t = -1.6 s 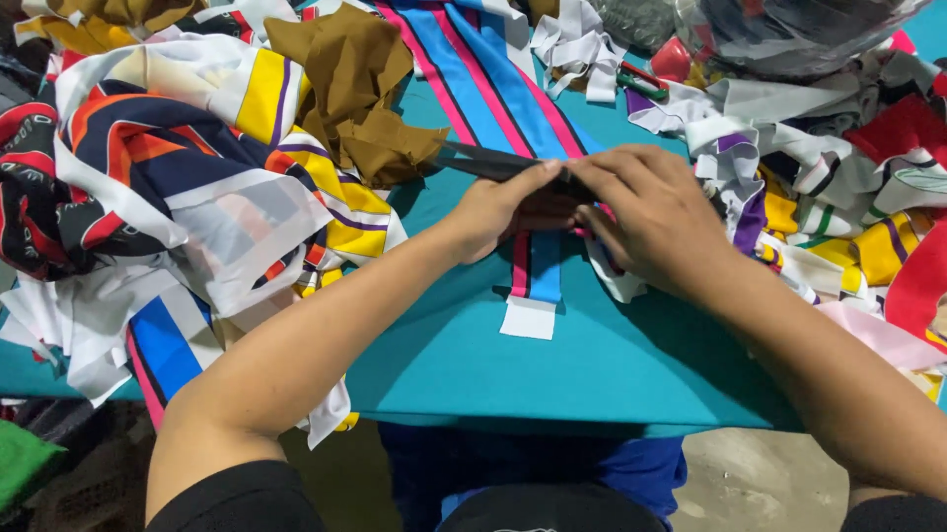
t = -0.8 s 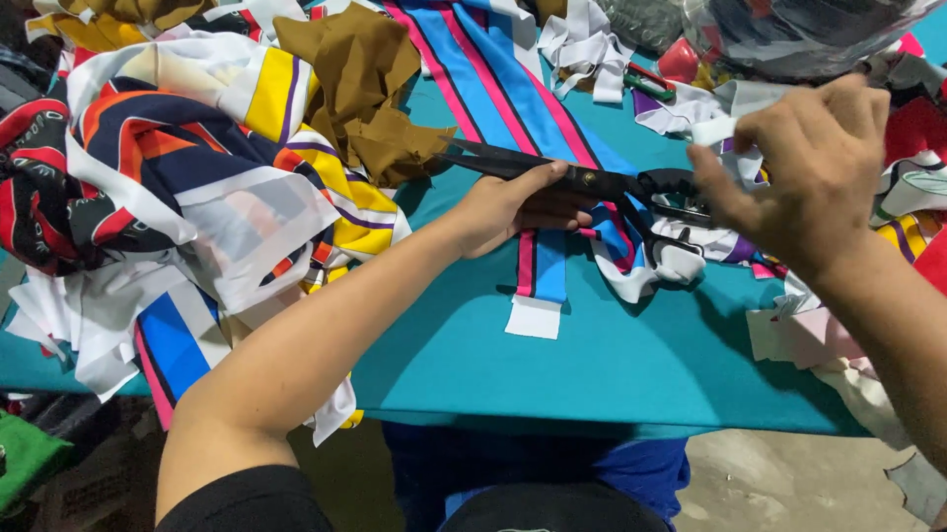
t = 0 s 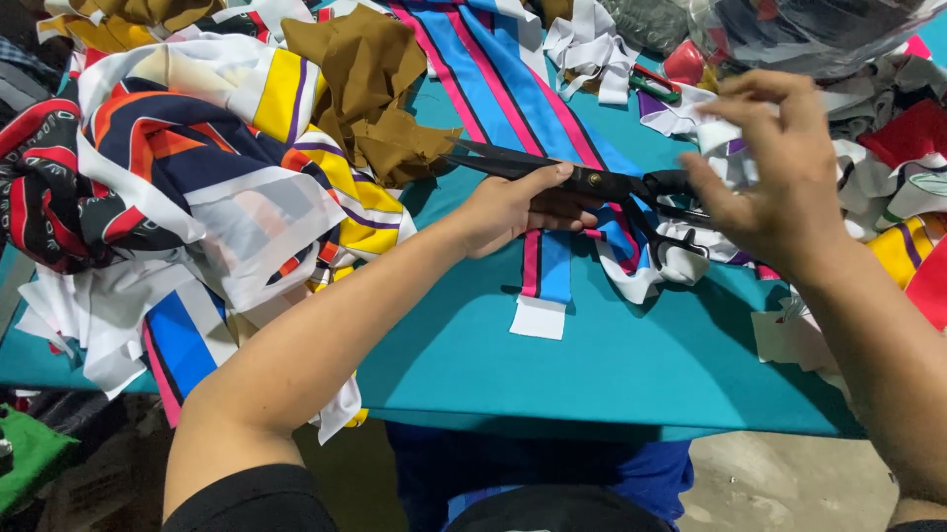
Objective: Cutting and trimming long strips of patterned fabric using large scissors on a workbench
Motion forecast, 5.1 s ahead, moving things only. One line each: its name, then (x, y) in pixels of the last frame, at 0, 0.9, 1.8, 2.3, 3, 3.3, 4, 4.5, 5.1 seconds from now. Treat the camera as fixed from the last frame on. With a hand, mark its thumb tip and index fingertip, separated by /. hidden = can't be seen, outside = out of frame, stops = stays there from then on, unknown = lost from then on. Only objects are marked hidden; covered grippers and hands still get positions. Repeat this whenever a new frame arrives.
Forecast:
large black scissors: (583, 180) (574, 177) (767, 81) (624, 122) (701, 94) (650, 105) (728, 82) (635, 124) (746, 72)
blue and pink striped fabric: (518, 115) (518, 115) (540, 138) (539, 134) (549, 133) (550, 133) (567, 137) (575, 139) (576, 121)
left hand: (566, 171)/(591, 179) (552, 149)/(581, 180) (588, 209)/(597, 206) (578, 191)/(582, 192) (574, 228)/(576, 213) (574, 225)/(580, 207) (586, 217)/(565, 218) (508, 69)/(512, 46) (575, 223)/(550, 218)
right hand: (697, 155)/(711, 115) (640, 260)/(632, 160) (686, 181)/(738, 129) (626, 213)/(653, 156) (651, 192)/(700, 134) (638, 204)/(672, 151) (679, 196)/(719, 136) (670, 218)/(693, 146) (682, 185)/(732, 126)

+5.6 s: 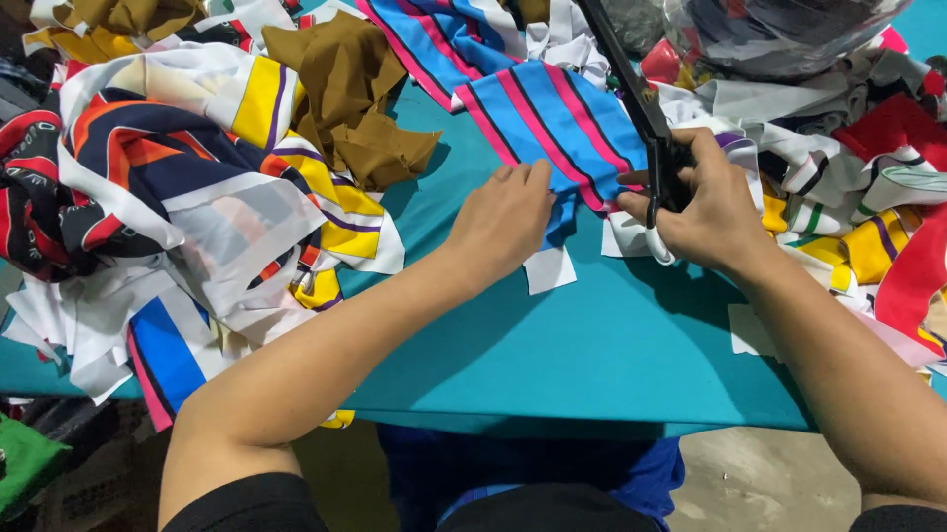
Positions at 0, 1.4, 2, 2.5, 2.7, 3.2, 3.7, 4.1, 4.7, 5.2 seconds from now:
large black scissors: (636, 92) (641, 94) (616, 111) (616, 108) (615, 108) (616, 110) (645, 105) (629, 99) (612, 75) (644, 105)
blue and pink striped fabric: (540, 124) (515, 115) (517, 112) (514, 109) (513, 109) (513, 108) (512, 103) (498, 96) (505, 104) (516, 118)
left hand: (545, 192)/(540, 193) (562, 180)/(582, 176) (549, 182)/(569, 129) (551, 173)/(566, 146) (552, 176)/(567, 135) (557, 190)/(571, 136) (545, 158)/(560, 128) (542, 166)/(560, 130) (547, 185)/(560, 133) (551, 217)/(572, 143)
right hand: (619, 196)/(659, 144) (627, 203)/(657, 140) (620, 203)/(648, 145) (623, 201)/(650, 146) (623, 200)/(650, 146) (621, 202)/(647, 147) (627, 217)/(648, 150) (614, 170)/(625, 149) (621, 190)/(654, 99) (634, 208)/(677, 138)

